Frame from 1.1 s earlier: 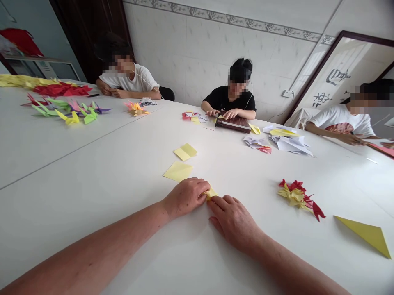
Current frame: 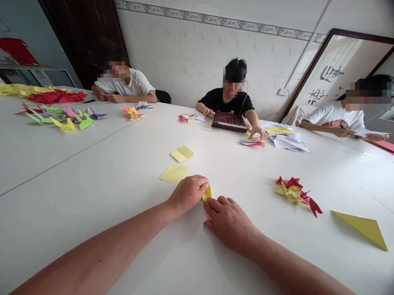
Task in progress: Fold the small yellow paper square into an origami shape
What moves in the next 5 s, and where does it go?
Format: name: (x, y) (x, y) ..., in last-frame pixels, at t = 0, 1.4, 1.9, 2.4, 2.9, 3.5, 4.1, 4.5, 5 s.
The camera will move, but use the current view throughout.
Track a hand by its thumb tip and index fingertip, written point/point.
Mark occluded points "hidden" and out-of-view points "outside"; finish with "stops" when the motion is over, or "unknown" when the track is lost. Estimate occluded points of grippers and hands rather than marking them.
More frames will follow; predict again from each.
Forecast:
stack of white and yellow folded papers: hidden (239, 158) (239, 158) (239, 158) (239, 158) (239, 158) (237, 155) (204, 152) (204, 152)
left hand: (204, 184)/(203, 194) (201, 191)/(210, 191) (202, 192)/(207, 195) (203, 192)/(205, 196) (203, 192)/(203, 197) (203, 191)/(206, 196) (201, 190)/(205, 196) (200, 190)/(204, 196) (205, 187)/(205, 193)
right hand: (208, 221)/(208, 215) (207, 222)/(206, 212) (208, 222)/(205, 210) (207, 222)/(205, 212) (205, 223)/(205, 215) (204, 224)/(204, 211) (248, 149)/(255, 146) (233, 152)/(237, 147) (213, 194)/(208, 194)

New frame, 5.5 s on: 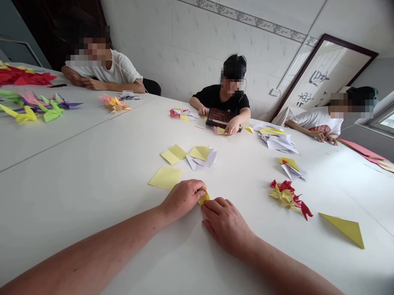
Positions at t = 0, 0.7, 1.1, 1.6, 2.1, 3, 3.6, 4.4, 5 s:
left hand: (202, 191)/(203, 197) (198, 196)/(200, 200) (201, 193)/(201, 199) (197, 195)/(205, 194) (197, 194)/(207, 189) (198, 193)/(206, 189) (202, 189)/(206, 192) (201, 187)/(204, 185) (204, 191)/(207, 180)
right hand: (207, 220)/(204, 220) (208, 222)/(202, 219) (209, 221)/(202, 219) (211, 218)/(201, 214) (214, 211)/(204, 211) (213, 223)/(199, 204) stops

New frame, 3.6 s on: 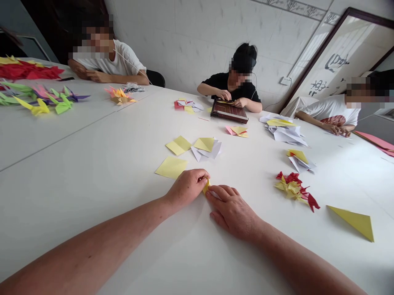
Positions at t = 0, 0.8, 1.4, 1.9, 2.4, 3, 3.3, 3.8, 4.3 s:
left hand: (206, 179)/(210, 182) (205, 177)/(209, 175) (209, 180)/(211, 170) (210, 177)/(212, 170) (209, 179)/(213, 171) (200, 183)/(206, 171) (195, 185)/(203, 168) (199, 181)/(205, 164) (200, 178)/(206, 161)
right hand: (215, 212)/(204, 196) (214, 212)/(203, 195) (214, 212)/(203, 194) (214, 213)/(204, 195) (214, 212)/(204, 194) (210, 215)/(201, 195) (203, 221)/(195, 195) (202, 223)/(195, 196) (202, 222)/(197, 198)

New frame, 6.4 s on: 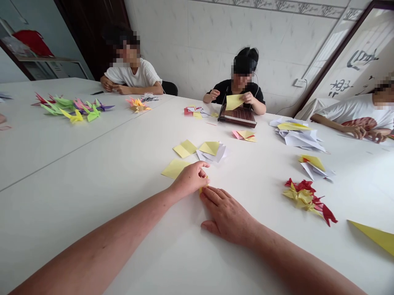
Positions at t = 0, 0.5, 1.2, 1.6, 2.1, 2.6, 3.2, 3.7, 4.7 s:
left hand: (208, 180)/(210, 167) (205, 186)/(215, 170) (204, 187)/(217, 174) (204, 184)/(212, 162) (197, 180)/(196, 177) (195, 190)/(192, 188) (186, 203)/(197, 194) (191, 206)/(203, 195) (192, 200)/(203, 196)

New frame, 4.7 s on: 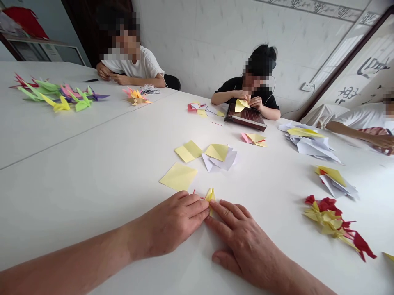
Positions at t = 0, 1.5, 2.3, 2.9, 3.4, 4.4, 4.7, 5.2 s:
left hand: (198, 221)/(212, 215) (193, 225)/(211, 214) (195, 220)/(208, 219) (206, 195)/(211, 194) (209, 191)/(216, 186) (209, 195)/(218, 186) (210, 192)/(219, 183) (200, 219)/(219, 207)

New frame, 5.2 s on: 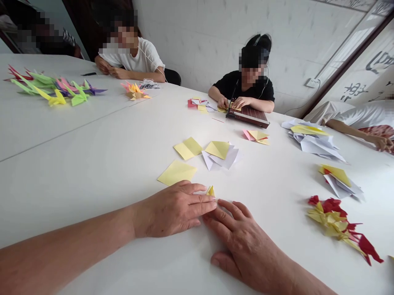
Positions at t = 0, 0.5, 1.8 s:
small yellow origami paper: (211, 193) (211, 196) (214, 207)
left hand: (199, 219)/(219, 207) (201, 222)/(215, 198) (215, 226)/(215, 200)
right hand: (211, 257)/(200, 219) (210, 258)/(202, 224) (219, 257)/(213, 221)

